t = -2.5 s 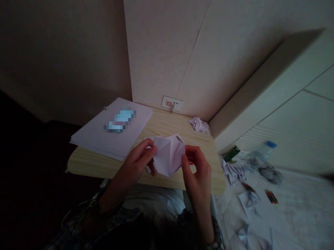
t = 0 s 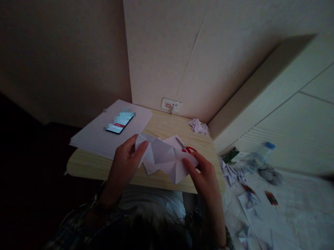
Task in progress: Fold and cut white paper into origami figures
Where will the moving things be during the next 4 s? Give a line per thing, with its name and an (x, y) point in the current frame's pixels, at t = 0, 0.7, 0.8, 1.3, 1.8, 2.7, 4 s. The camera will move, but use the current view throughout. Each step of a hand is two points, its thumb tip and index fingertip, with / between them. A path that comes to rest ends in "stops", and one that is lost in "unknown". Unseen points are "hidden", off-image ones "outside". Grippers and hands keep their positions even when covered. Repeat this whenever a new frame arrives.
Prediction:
folded white origami paper: (166, 157) (162, 162) (161, 161) (163, 162) (169, 171) (167, 165) (157, 162)
left hand: (150, 142)/(148, 146) (158, 151)/(160, 148) (158, 152)/(160, 148) (162, 154)/(162, 149) (165, 161)/(163, 161) (168, 160)/(163, 153) (153, 156)/(147, 143)
right hand: (183, 158)/(181, 155) (184, 159)/(189, 155) (182, 160)/(183, 161) (173, 161)/(168, 157) (176, 161)/(171, 163) (172, 163)/(179, 148) (160, 178)/(161, 165)

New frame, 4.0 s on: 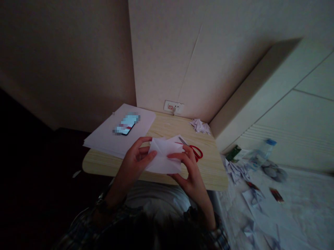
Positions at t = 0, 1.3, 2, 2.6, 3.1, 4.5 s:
folded white origami paper: (164, 156) (171, 160) (170, 161) (168, 157) (169, 160) (166, 152)
left hand: (161, 151)/(154, 141) (162, 156)/(166, 150) (165, 153)/(162, 155) (166, 154)/(163, 148) (165, 153)/(166, 149) (171, 156)/(166, 142)
right hand: (167, 171)/(168, 159) (180, 160)/(178, 159) (181, 158)/(178, 158) (178, 161)/(182, 152) (178, 164)/(177, 163) (180, 156)/(180, 153)

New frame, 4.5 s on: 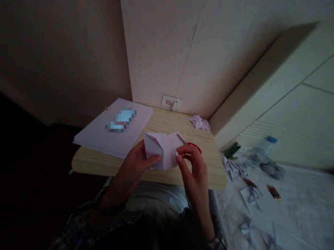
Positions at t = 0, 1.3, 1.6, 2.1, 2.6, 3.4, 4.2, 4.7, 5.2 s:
folded white origami paper: (161, 151) (164, 157) (164, 157) (163, 154) (161, 156) (161, 157) (161, 157) (163, 161) (162, 163)
left hand: (166, 156)/(162, 140) (162, 153)/(159, 145) (159, 146)/(160, 149) (160, 149)/(156, 138) (163, 153)/(156, 151) (160, 151)/(162, 156) (161, 151)/(165, 157) (162, 153)/(164, 151) (163, 155)/(165, 156)
right hand: (176, 155)/(177, 152) (177, 156)/(180, 155) (178, 156)/(179, 153) (175, 157)/(179, 146) (174, 160)/(179, 149) (177, 160)/(174, 143) (177, 158)/(170, 153) (173, 164)/(167, 159) (173, 167)/(163, 158)

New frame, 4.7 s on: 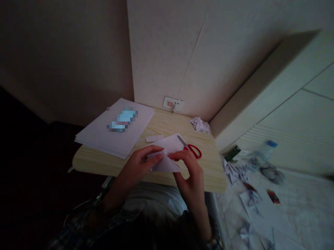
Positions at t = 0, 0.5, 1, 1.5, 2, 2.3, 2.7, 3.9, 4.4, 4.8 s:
folded white origami paper: (164, 162) (164, 164) (163, 163) (160, 162) (161, 160) (162, 160) (163, 159) (168, 151) (167, 150) (168, 156)
left hand: (163, 154)/(166, 152) (165, 156)/(166, 157) (161, 151)/(162, 154) (159, 150)/(159, 153) (160, 150)/(161, 153) (164, 155)/(163, 155) (166, 158)/(164, 156) (160, 156)/(163, 147) (160, 153)/(163, 144) (162, 158)/(164, 154)
right hand: (174, 165)/(168, 160) (174, 168)/(165, 159) (177, 167)/(167, 159) (175, 169)/(166, 160) (167, 163)/(167, 161) (173, 159)/(171, 162) (174, 160)/(177, 160) (181, 157)/(183, 149) (182, 160)/(180, 151) (182, 161)/(176, 163)

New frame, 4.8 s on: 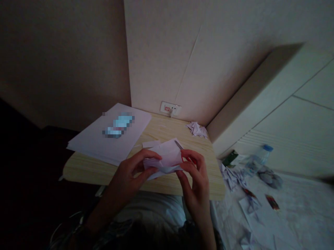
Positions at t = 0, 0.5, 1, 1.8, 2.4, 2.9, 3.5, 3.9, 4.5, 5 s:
left hand: (158, 166)/(160, 162) (155, 163)/(160, 164) (155, 165)/(164, 162) (165, 169)/(168, 162) (166, 169)/(167, 156) (161, 165)/(156, 162) (166, 168)/(163, 161) (167, 168)/(164, 165) (166, 168)/(163, 161) (163, 167)/(162, 166)
right hand: (179, 169)/(173, 171) (181, 168)/(185, 162) (183, 167)/(184, 160) (171, 169)/(170, 165) (171, 168)/(171, 166) (170, 168)/(169, 167) (171, 168)/(167, 166) (172, 167)/(171, 168) (172, 167)/(177, 161) (168, 169)/(169, 172)

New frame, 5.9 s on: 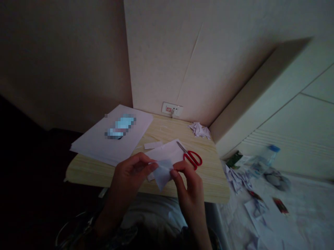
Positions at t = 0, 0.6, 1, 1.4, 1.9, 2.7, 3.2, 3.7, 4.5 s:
folded white origami paper: (162, 172) (172, 172) (161, 164) (162, 165) (163, 169) (162, 165) (163, 167) (157, 166) (163, 172)
left hand: (158, 163)/(152, 170) (168, 173)/(173, 161) (167, 169)/(166, 154) (170, 174)/(165, 155) (168, 177)/(166, 159) (168, 174)/(166, 157) (163, 173)/(166, 160) (159, 171)/(164, 153) (159, 178)/(170, 159)
right hand: (171, 170)/(169, 177) (175, 166)/(174, 173) (173, 169)/(166, 166) (170, 173)/(169, 162) (170, 177)/(169, 167) (175, 173)/(171, 168) (183, 173)/(176, 164) (177, 173)/(171, 169) (173, 175)/(170, 169)

